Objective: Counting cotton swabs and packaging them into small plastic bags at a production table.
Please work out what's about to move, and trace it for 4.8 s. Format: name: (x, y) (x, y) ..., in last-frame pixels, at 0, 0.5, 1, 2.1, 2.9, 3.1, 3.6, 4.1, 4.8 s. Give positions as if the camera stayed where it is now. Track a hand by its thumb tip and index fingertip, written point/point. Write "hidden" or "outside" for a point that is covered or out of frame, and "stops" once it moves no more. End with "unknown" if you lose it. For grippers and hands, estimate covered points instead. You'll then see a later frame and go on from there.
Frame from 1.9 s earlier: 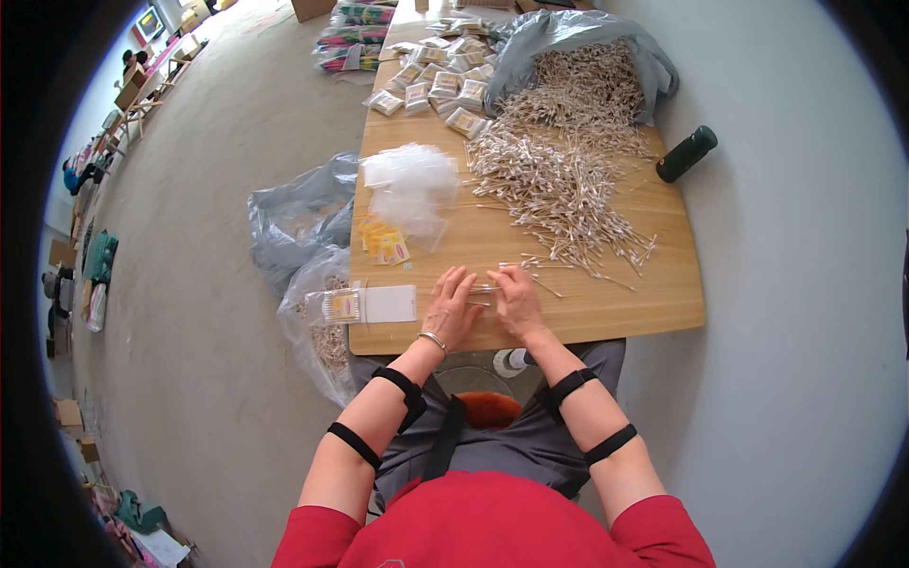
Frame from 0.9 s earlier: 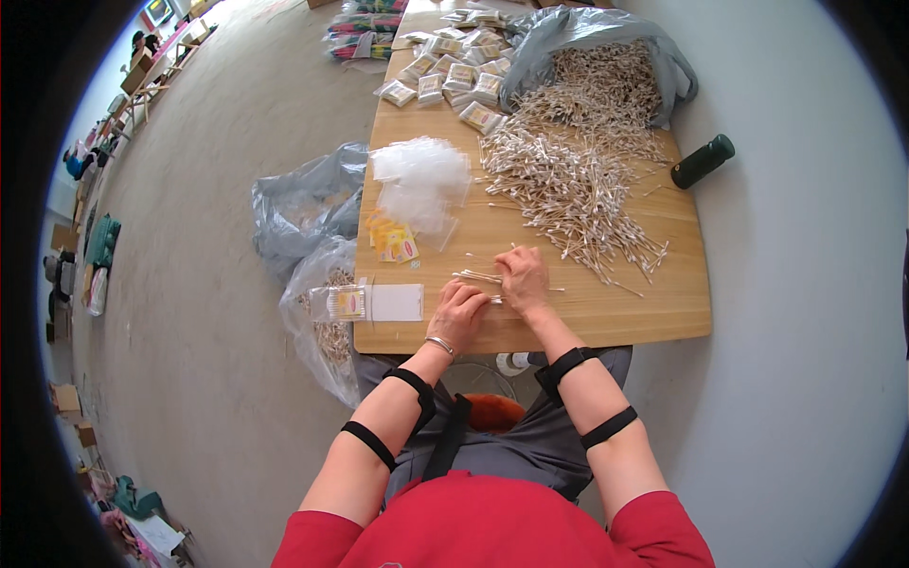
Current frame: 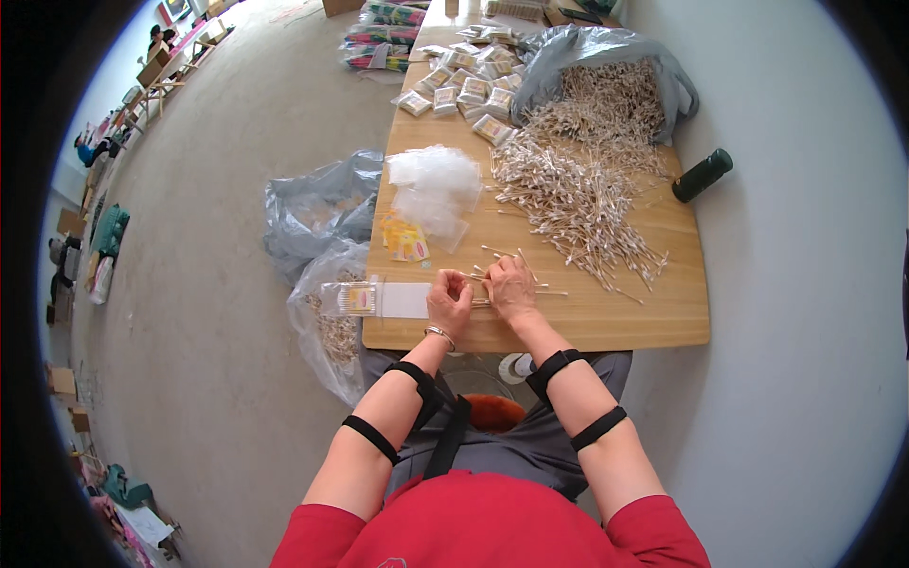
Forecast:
left hand: (469, 283)/(462, 280) (453, 268)/(458, 267) (452, 298)/(456, 300) (470, 320)/(468, 321) (479, 309)/(479, 275) (479, 309)/(479, 272) (481, 304)/(484, 285) stops
right hand: (486, 282)/(489, 273) (478, 293)/(482, 288) (459, 314)/(458, 318) (482, 328)/(479, 332) (493, 297)/(493, 292) (504, 281)/(503, 274) (527, 299)/(526, 288) (527, 295)/(525, 292) (530, 292)/(531, 289)

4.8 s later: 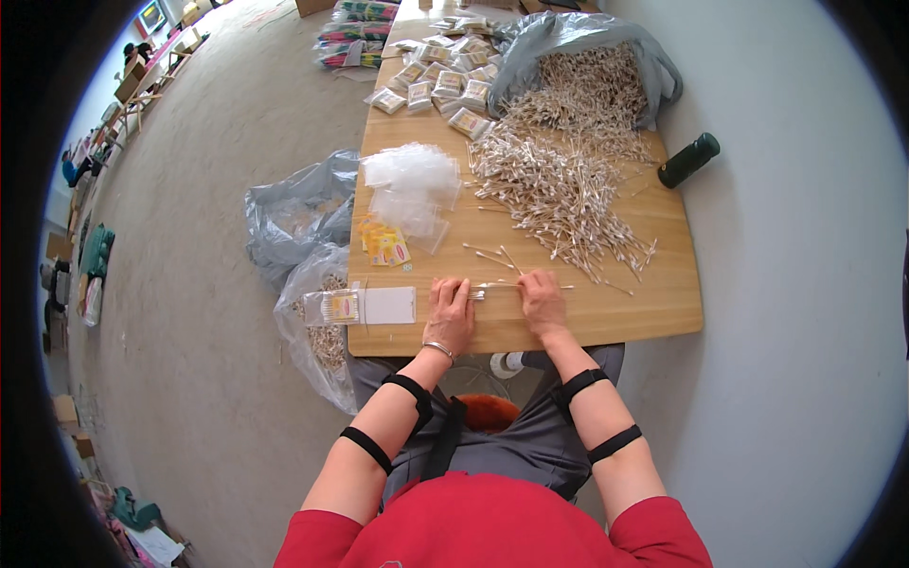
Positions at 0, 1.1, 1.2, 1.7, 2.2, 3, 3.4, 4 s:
left hand: (467, 302)/(467, 280) (474, 305)/(459, 271) (470, 305)/(456, 271) (476, 305)/(478, 283) (469, 307)/(471, 284) (470, 306)/(449, 267) (447, 298)/(434, 266) (436, 290)/(431, 266)
right hand: (516, 287)/(518, 284) (475, 269)/(471, 266) (477, 282)/(472, 280) (555, 281)/(555, 276) (542, 267)/(546, 258) (481, 272)/(478, 266) (467, 309)/(481, 270) (453, 324)/(471, 273)

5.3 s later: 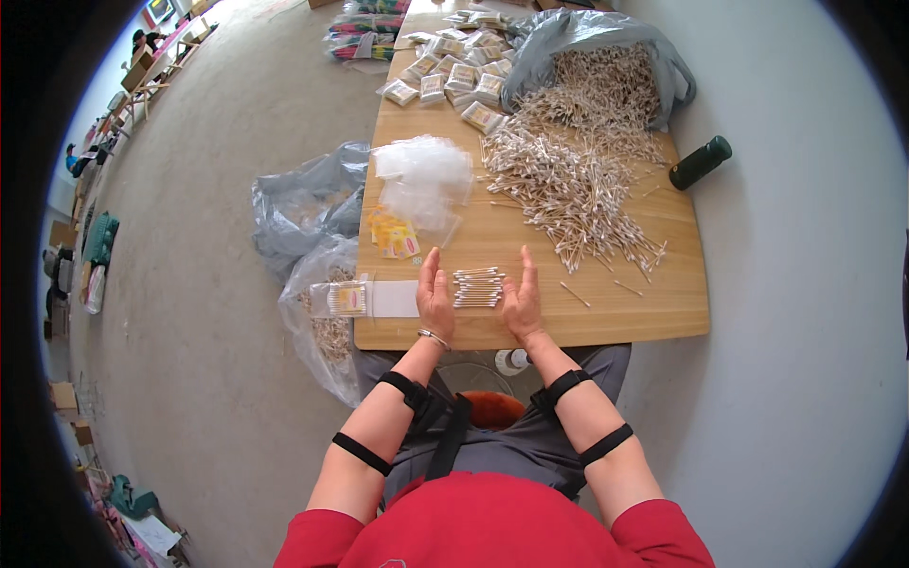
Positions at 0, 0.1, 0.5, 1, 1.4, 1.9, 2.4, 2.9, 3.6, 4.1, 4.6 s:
bunch of cotton swabs: (477, 287) (479, 286) (467, 288) (466, 292) (468, 291) (472, 295) (469, 296) (461, 296) stops
left hand: (444, 276)/(441, 255) (448, 273)/(444, 252) (440, 269)/(440, 250) (440, 270)/(442, 249) (434, 268)/(438, 251) (431, 264)/(439, 249) (432, 270)/(443, 253) (437, 273)/(443, 256) (477, 349)/(462, 307) (480, 346)/(463, 300) (480, 339)/(463, 294)
right hand: (506, 279)/(524, 248) (508, 273)/(525, 245) (481, 276)/(481, 251) (477, 279)/(472, 257) (487, 275)/(476, 268) (492, 285)/(494, 258) (480, 285)/(498, 253) (449, 331)/(475, 278) (458, 327)/(478, 274) (463, 323)/(477, 275) (467, 323)/(477, 275)

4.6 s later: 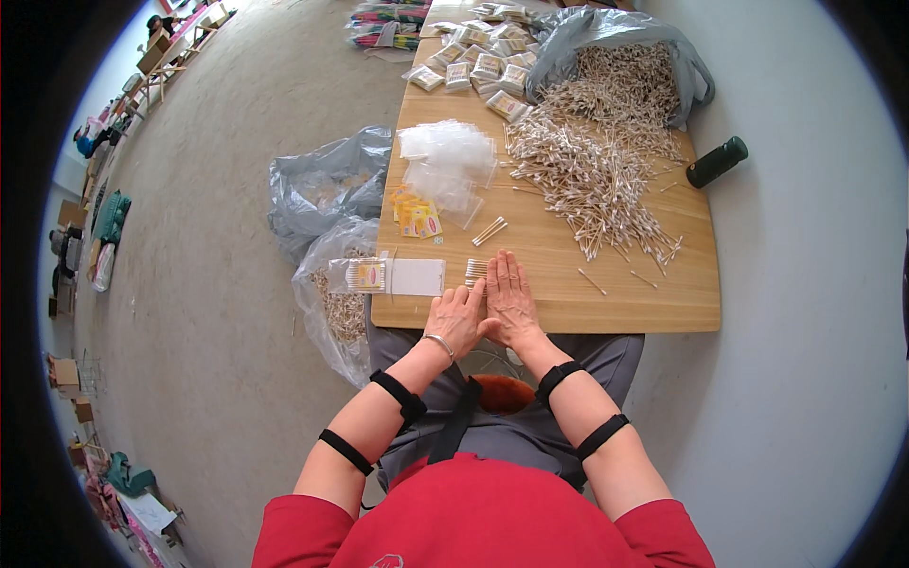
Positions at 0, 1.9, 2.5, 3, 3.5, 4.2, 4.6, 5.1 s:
bunch of cotton swabs: (480, 274) (482, 279) (476, 281) (430, 274) (418, 274) (402, 274) (395, 276) (382, 274)
left hand: (495, 323)/(480, 277) (475, 300)/(474, 266) (471, 269)/(468, 247) (413, 255)/(422, 240) (407, 257)/(414, 240) (366, 263)/(349, 247) (361, 259)/(372, 251) (360, 258)/(373, 251)
right hand: (483, 306)/(495, 259) (473, 310)/(496, 257) (463, 314)/(490, 267) (422, 297)/(445, 257) (418, 303)/(437, 258) (401, 306)/(424, 258) (397, 307)/(420, 259) (381, 310)/(403, 260)

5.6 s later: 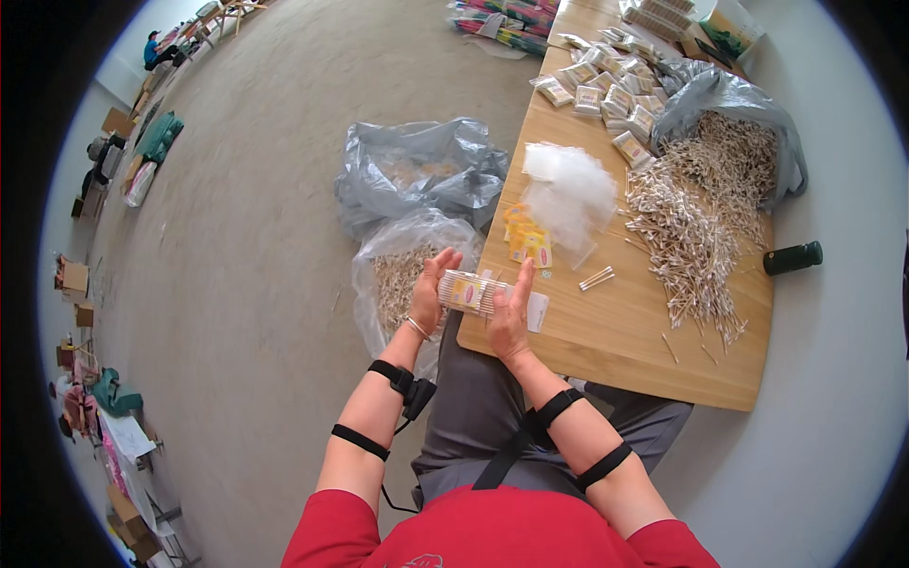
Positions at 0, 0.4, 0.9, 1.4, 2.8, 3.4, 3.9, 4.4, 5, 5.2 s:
bunch of cotton swabs: (483, 295) (462, 290) stops
bunch of cotton swabs: (596, 278) (596, 278) (596, 278) (596, 278) (599, 322) (605, 315) (605, 322) (605, 331) stops
left hand: (426, 257)/(451, 250) (425, 264)/(455, 251) (453, 271)/(463, 258) (423, 262)/(422, 254) (579, 328)/(590, 308) (580, 333)/(597, 328) (586, 330)/(594, 327) (589, 332)/(593, 315) (590, 334)/(596, 308) (591, 337)/(595, 315)
right hand: (494, 289)/(528, 260) (480, 280)/(502, 249) (462, 289)/(483, 252) (547, 282)/(537, 251) (652, 312)/(665, 310) (603, 315)/(607, 313) (615, 307)/(620, 301) (620, 302)/(619, 294) (631, 304)/(640, 302) (642, 303)/(650, 302)

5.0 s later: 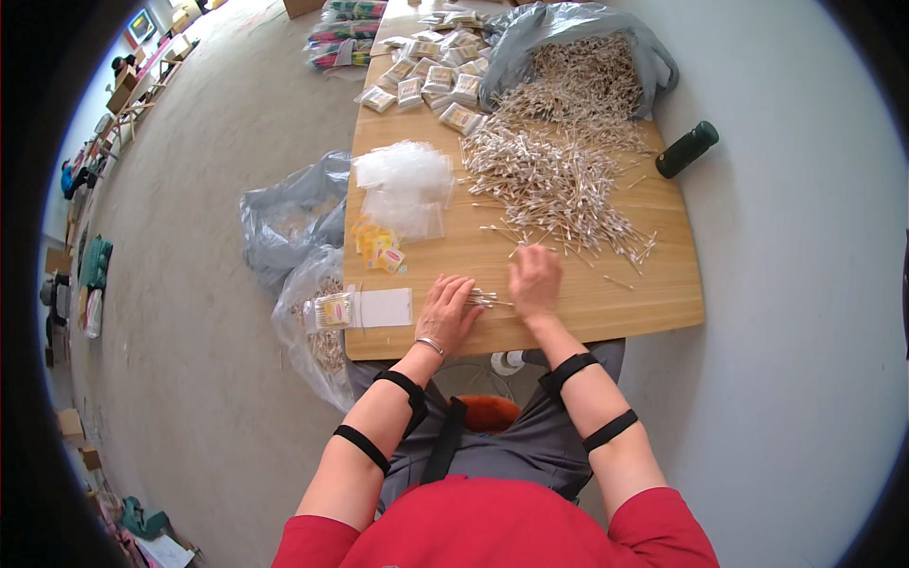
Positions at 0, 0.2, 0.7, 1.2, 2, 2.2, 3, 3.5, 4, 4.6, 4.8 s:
bunch of cotton swabs: (480, 298) (481, 300) (478, 299) (477, 295) (455, 296) (450, 289) (453, 293) (464, 287) (459, 287) (450, 292) (451, 294)
left hand: (478, 308)/(471, 281) (480, 310)/(474, 288) (478, 311)/(471, 286) (482, 308)/(468, 274) (447, 288)/(443, 266) (430, 280)/(425, 259) (430, 274)/(428, 258) (427, 276)/(426, 260) (422, 270)/(424, 251) (413, 267)/(417, 250) (421, 272)/(425, 253)
right hand: (511, 263)/(519, 258) (527, 258)/(534, 254) (482, 275)/(484, 272) (533, 257)/(530, 249) (455, 316)/(467, 274) (448, 317)/(464, 268) (449, 327)/(463, 274) (470, 300)/(494, 256) (479, 281)/(495, 247) (460, 289)/(455, 260) (469, 278)/(472, 251)

